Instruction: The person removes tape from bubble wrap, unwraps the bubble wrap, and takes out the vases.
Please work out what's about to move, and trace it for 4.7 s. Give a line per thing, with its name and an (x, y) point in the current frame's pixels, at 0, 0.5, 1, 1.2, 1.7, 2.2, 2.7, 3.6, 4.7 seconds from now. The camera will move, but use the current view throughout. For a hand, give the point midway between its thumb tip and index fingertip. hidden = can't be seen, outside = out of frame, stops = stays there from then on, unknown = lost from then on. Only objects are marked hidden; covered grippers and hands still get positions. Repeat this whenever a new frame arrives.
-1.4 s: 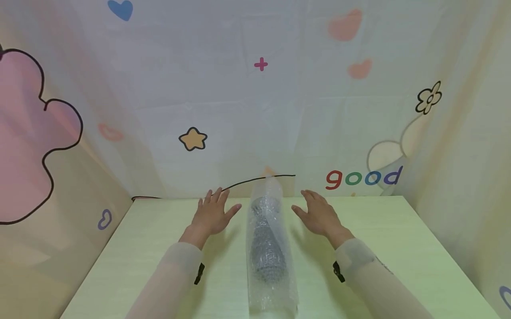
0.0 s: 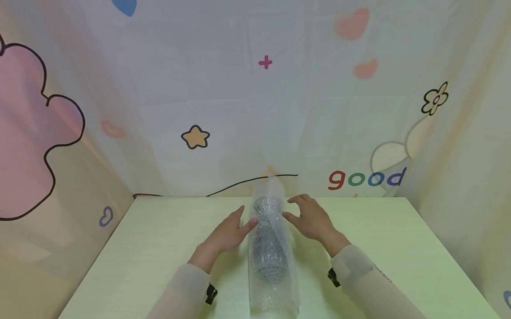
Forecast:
left hand: (254, 209) (259, 213) (261, 217) (263, 217) (265, 217) stops
right hand: (287, 205) (283, 205) (277, 207) (275, 208) (272, 208) (268, 208) (266, 209) (265, 210) (270, 206)

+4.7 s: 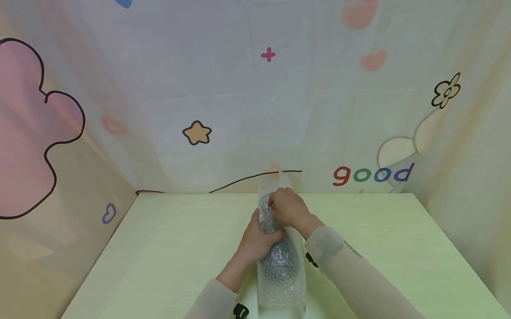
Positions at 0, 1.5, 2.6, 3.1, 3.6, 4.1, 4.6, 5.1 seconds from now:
right hand: (273, 203) (272, 202) (276, 199) (273, 199) (281, 200) (283, 201) (287, 202) (295, 203)

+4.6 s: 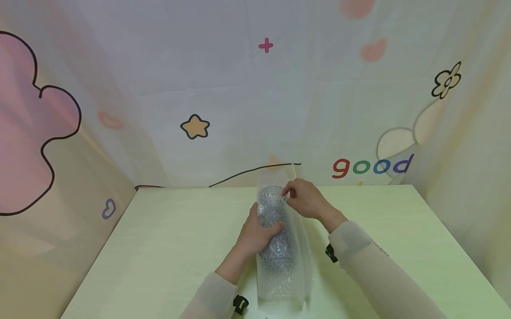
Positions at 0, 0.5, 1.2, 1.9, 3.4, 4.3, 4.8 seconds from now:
right hand: (287, 195) (294, 197) (300, 197) (303, 197) (310, 200) (314, 204) (315, 205)

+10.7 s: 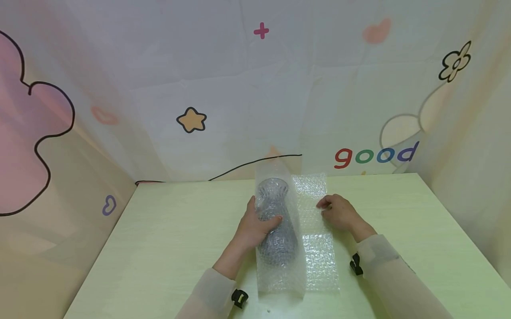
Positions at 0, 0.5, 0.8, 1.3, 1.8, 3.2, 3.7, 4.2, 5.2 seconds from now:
right hand: (319, 207) (319, 207) (319, 207) (319, 206) (318, 206) (322, 197) (319, 198) (312, 201) (303, 211)

